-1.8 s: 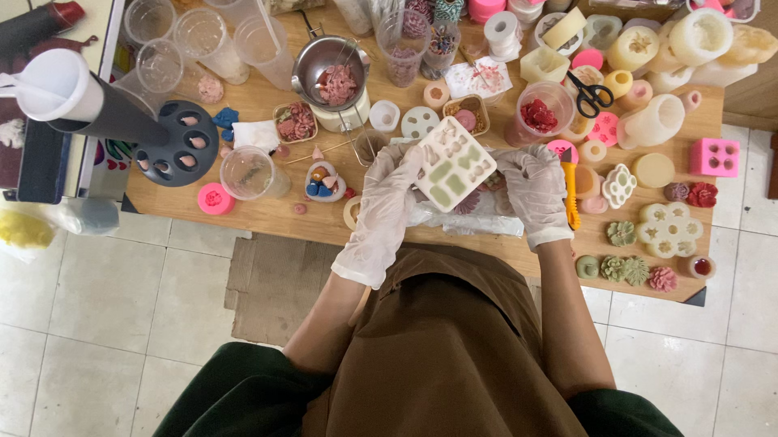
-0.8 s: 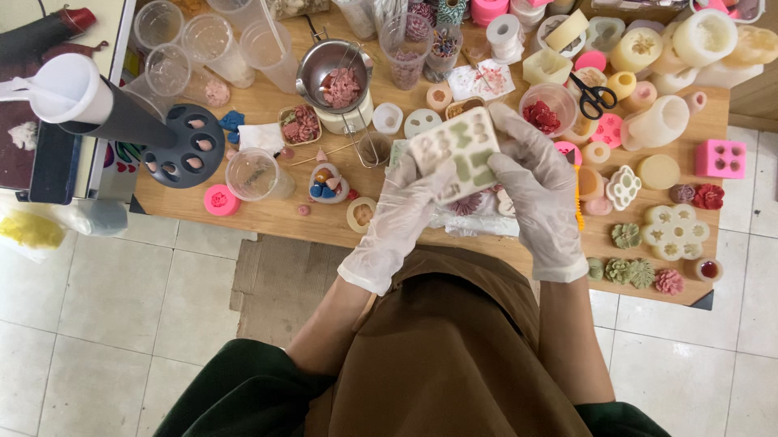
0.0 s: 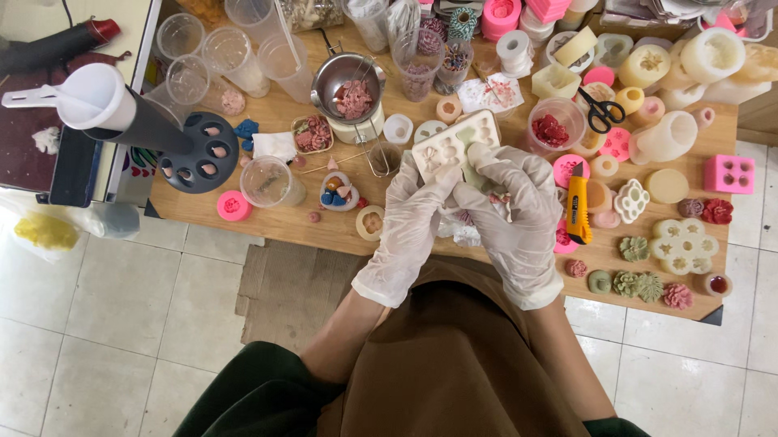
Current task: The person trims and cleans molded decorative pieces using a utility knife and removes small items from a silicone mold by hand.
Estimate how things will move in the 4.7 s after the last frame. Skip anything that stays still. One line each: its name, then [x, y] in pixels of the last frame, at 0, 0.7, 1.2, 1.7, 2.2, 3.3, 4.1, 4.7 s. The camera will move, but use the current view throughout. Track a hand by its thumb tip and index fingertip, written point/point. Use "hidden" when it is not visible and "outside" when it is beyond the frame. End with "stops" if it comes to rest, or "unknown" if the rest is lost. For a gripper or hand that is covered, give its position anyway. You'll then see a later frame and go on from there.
white rectangular silicone mold: [458, 151] [462, 164] [442, 167] [468, 170] [481, 167] [461, 209] [453, 193] [453, 204]
small green wax piece: [474, 176] [515, 150] [522, 201] hidden hidden hidden hidden hidden
green rectangular wax piece: [487, 157] [487, 157] [487, 157] [487, 157] [487, 157] [464, 172] [527, 192] hidden
green oblong wax piece: [486, 181] [486, 181] [486, 181] [486, 181] [486, 181] [486, 181] [486, 181] [463, 168]
left hand: [449, 176]/[444, 150] [439, 178]/[440, 162] [423, 173]/[423, 157] [477, 199]/[468, 172] [453, 177]/[457, 166] [438, 192]/[453, 169] [422, 170]/[432, 165] [441, 178]/[454, 167]
right hand: [459, 191]/[480, 159] [513, 174]/[512, 161] [523, 205]/[520, 195] [505, 170]/[503, 144] [516, 170]/[528, 135] [460, 190]/[480, 161] [527, 189]/[534, 181] [455, 189]/[473, 148]

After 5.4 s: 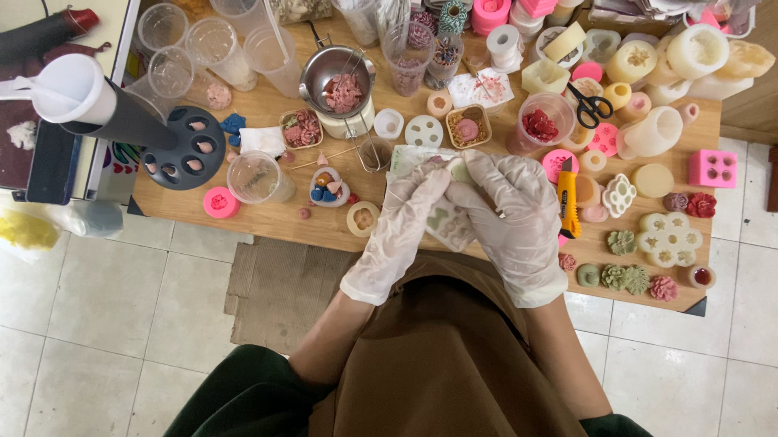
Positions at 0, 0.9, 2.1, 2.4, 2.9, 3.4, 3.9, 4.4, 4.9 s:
white rectangular silicone mold: [450, 206] [455, 206] [468, 210] [443, 201] [434, 198] [464, 172] [471, 160] [488, 160] [490, 160]
green oblong wax piece: [459, 171] [462, 168] [490, 166] [546, 186] [529, 188] hidden hidden hidden hidden
left hand: [437, 182]/[453, 176] [440, 184]/[450, 170] [449, 195]/[455, 179] [415, 172]/[426, 187] [403, 169]/[414, 172] [420, 171]/[429, 156] [449, 189]/[463, 166] [463, 189]/[468, 169] [463, 188]/[474, 171]
right hand: [454, 193]/[471, 159] [462, 181]/[474, 152] [492, 175]/[492, 159] [556, 168]/[551, 164] [549, 177]/[541, 178] [557, 165]/[537, 149] [483, 169]/[474, 158] [508, 170]/[499, 154] [514, 165]/[503, 155]

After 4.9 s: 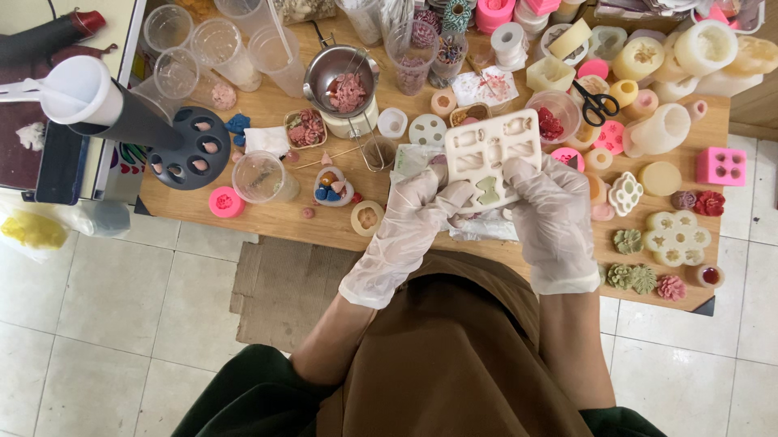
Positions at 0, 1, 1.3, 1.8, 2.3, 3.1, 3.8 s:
white rectangular silicone mold: [492, 159] [491, 156] [493, 151] [492, 153] [485, 159] [478, 166] [603, 158]
green bow-shaped wax piece: [487, 189] [487, 189] [487, 189] [475, 178] [461, 184] hidden hidden
left hand: [466, 188]/[477, 171] [459, 172]/[467, 167] [478, 194]/[470, 153] [453, 179]/[451, 165] [467, 194]/[465, 168] [288, 172]/[285, 164] [459, 187]/[463, 173]
right hand: [517, 164]/[506, 154] [512, 164]/[501, 158] [507, 163]/[501, 161] [502, 169]/[499, 158] [499, 173]/[494, 162] [493, 171]/[494, 166] [639, 157]/[617, 149]

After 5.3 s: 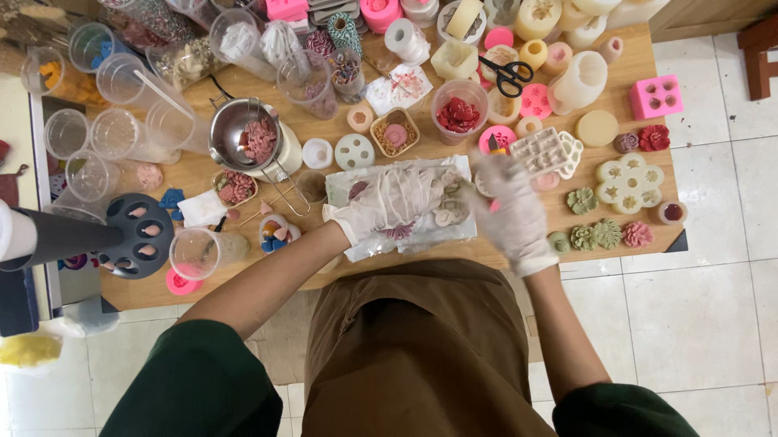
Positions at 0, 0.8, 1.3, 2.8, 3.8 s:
white scalloped flower mold: [452, 203] [450, 205] [453, 199] [474, 193] [474, 193]
left hand: [422, 196]/[432, 181] [404, 167]/[408, 177] [400, 172]/[412, 191] [368, 188]/[387, 188] [315, 196]/[329, 202]
right hand: [470, 191]/[485, 155] [452, 194]/[448, 183] [466, 187]/[461, 181] [402, 214]/[402, 203] [329, 247]/[312, 219]

